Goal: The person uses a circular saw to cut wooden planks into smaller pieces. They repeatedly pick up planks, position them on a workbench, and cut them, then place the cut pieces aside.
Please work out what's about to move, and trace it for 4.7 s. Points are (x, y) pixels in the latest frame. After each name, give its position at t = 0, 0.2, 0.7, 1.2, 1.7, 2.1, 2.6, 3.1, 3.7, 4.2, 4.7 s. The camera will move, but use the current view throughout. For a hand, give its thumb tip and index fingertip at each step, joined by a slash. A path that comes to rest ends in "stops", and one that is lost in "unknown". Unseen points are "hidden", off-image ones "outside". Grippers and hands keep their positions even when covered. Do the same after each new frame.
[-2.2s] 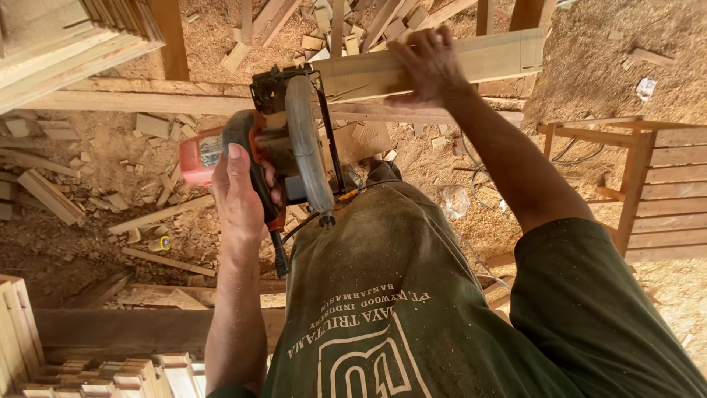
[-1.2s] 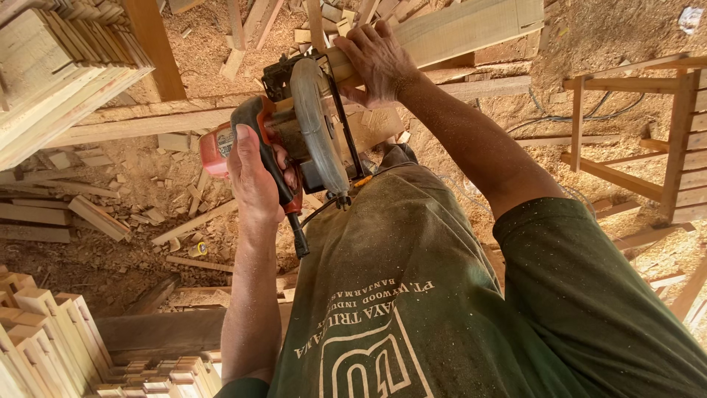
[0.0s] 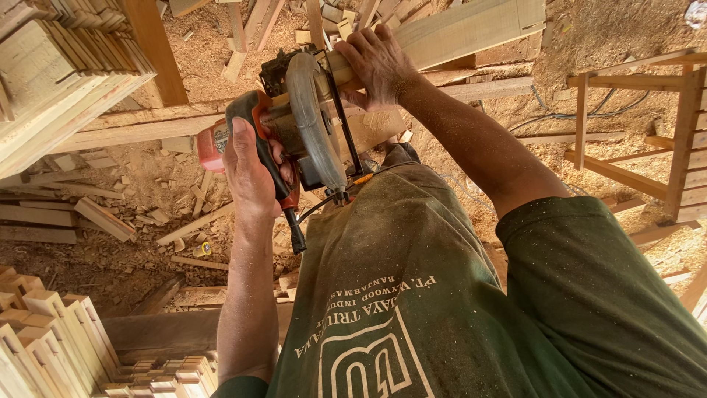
red and black circular saw: (282, 133) (279, 130) (278, 124) (275, 118) (272, 104) (269, 97) (263, 75) (223, 102) (200, 187) (201, 193) (214, 181)
pale wooden plank: (420, 44) (420, 44) (421, 43) (421, 45) (423, 45) (421, 46) (421, 47) (418, 44) (404, 53) (437, 20) (410, 47)
left hand: (234, 123)/(266, 117) (233, 120)/(262, 109) (231, 113)/(255, 97) (227, 107)/(247, 87) (219, 93)/(248, 76) (214, 83)/(250, 80) (195, 47)/(237, 60) (146, 102)/(193, 83) (145, 196)/(182, 173) (149, 202)/(180, 171) (162, 189)/(198, 165)
right hand: (346, 94)/(339, 44) (346, 94)/(338, 44) (348, 97)/(338, 45) (349, 98)/(339, 46) (347, 100)/(337, 48) (347, 101)/(338, 49) (347, 102)/(338, 49) (346, 105)/(331, 47) (323, 66)/outside (440, 14)/(441, 24) (415, 74)/(417, 88)

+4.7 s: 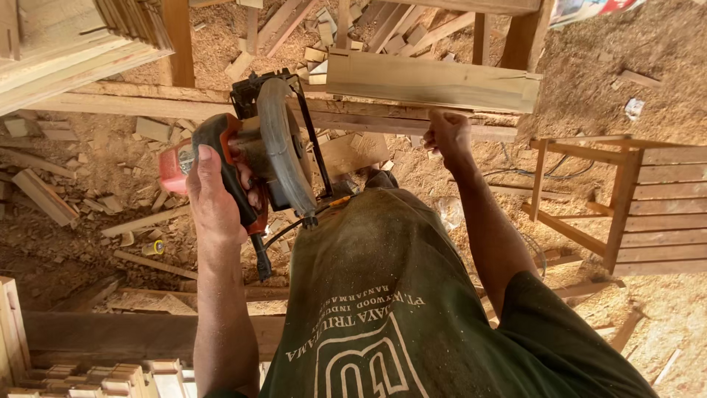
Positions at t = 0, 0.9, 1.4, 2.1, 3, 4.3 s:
red and black circular saw: (251, 155) (322, 126) (329, 116) (331, 109) (331, 100) (337, 67)
pale wooden plank: (433, 83) (446, 88) stops
left hand: (202, 149)/(235, 137) (283, 108)/(301, 130) (293, 100)/(310, 120) (298, 95)/(311, 113) (296, 86)/(311, 105) (302, 39)/(324, 58)
right hand: (433, 107)/(431, 120) (370, 101)/(381, 54) (371, 100)/(382, 53) (372, 99)/(383, 56) (374, 100)/(384, 58) (374, 105)/(386, 61)

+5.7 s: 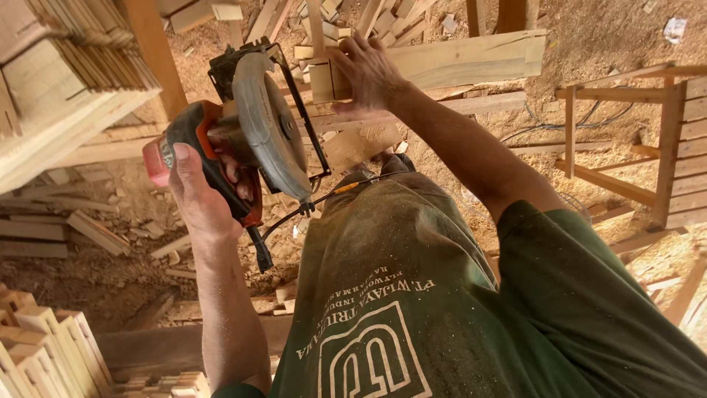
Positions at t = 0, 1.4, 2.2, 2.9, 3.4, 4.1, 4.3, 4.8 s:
red and black circular saw: (241, 138) (225, 161) (225, 163) (229, 163) (249, 161) (285, 142) (289, 139) (295, 127)
pale wooden plank: (428, 66) (423, 76) (420, 71) (407, 57) (399, 44) (413, 30) (413, 33) (418, 36)
left hand: (177, 144)/(204, 114) (164, 172)/(198, 153) (171, 172)/(206, 153) (171, 170)/(205, 146) (195, 161)/(222, 136) (236, 139)/(258, 121) (242, 131)/(263, 114) (251, 118)/(281, 118)
right hand: (339, 107)/(327, 54) (316, 105)/(310, 90) (345, 97)/(345, 41) (381, 92)/(386, 32) (385, 84)/(369, 28) (360, 79)/(353, 21) (358, 82)/(351, 27) (347, 84)/(345, 27)

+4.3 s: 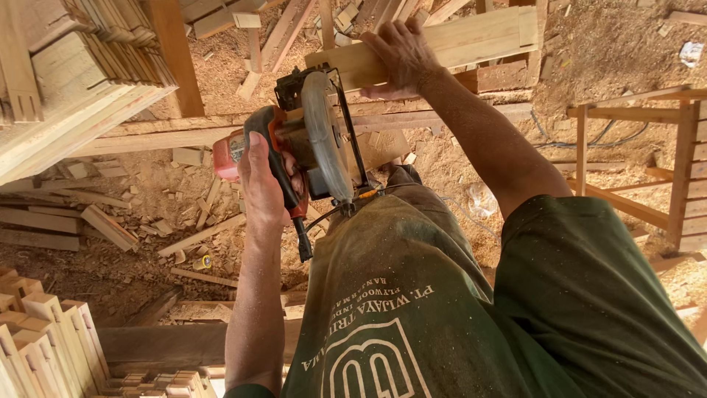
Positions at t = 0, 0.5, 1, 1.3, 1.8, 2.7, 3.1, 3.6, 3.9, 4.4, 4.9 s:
red and black circular saw: (296, 146) (302, 134) (301, 128) (302, 126) (300, 121) (299, 103) (296, 89) (292, 74) (290, 63) (271, 91) (246, 144)
pale wooden plank: (422, 50) (427, 53) (427, 50) (429, 50) (430, 51) (432, 53) (433, 51) (433, 50) (436, 50) (424, 53) (416, 66)
left hand: (251, 137)/(273, 121) (260, 124)/(289, 125) (263, 118)/(288, 119) (265, 117)/(287, 121) (262, 112)/(287, 115) (256, 89)/(279, 84) (249, 76)/(278, 84) (244, 58)/(271, 61) (240, 43)/(269, 64) (218, 76)/(249, 63) (194, 139)/(231, 124)
right hand: (367, 94)/(363, 42) (356, 96)/(357, 42) (356, 96)/(357, 42) (356, 96)/(357, 42) (358, 95)/(358, 42) (357, 94)/(359, 47) (358, 96)/(360, 46) (357, 96)/(360, 46) (357, 97)/(359, 46) (359, 105)/(359, 48) (362, 117)/(352, 57)

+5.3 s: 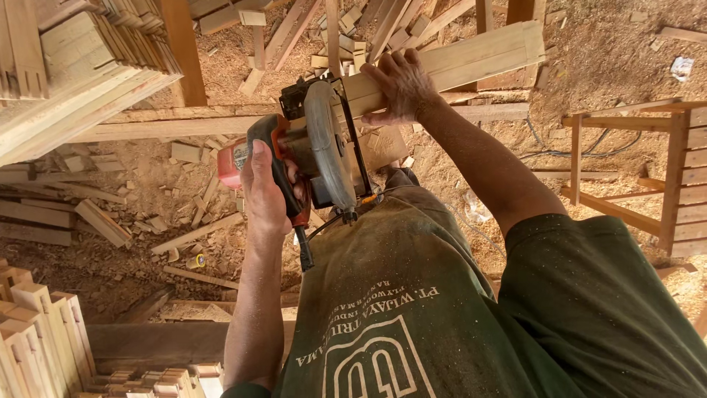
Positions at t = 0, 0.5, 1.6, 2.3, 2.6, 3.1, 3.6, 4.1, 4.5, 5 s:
red and black circular saw: (298, 155) (303, 155) (327, 167) (329, 178) (320, 186) (318, 177) (314, 164) (319, 170) (320, 179) (320, 183)
left hand: (256, 143)/(284, 132) (260, 154)/(282, 135) (285, 168)/(309, 163) (285, 184)/(299, 160) (279, 193)/(296, 167) (279, 187)/(296, 166) (277, 177)/(306, 181) (284, 176)/(310, 177) (285, 183)/(309, 178) (285, 192)/(312, 193)
right hand: (366, 123)/(364, 71) (365, 116)/(364, 67) (361, 120)/(362, 73) (364, 96)/(367, 63) (371, 83)/(373, 72) (370, 91)/(373, 82) stops

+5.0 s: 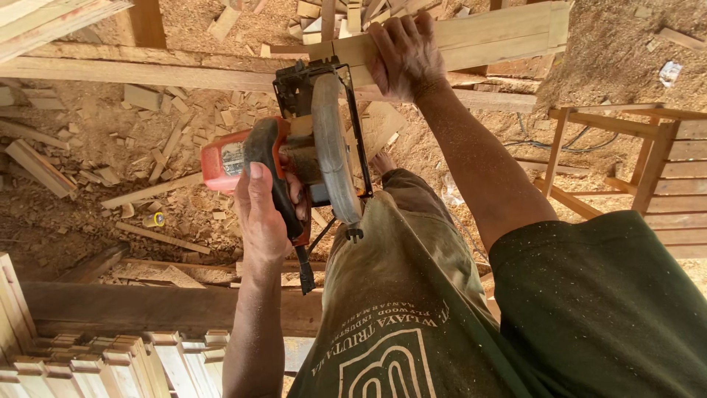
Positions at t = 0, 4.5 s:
red and black circular saw: (296, 157) (276, 203)
left hand: (249, 166)/(285, 168) (226, 216)/(257, 194)

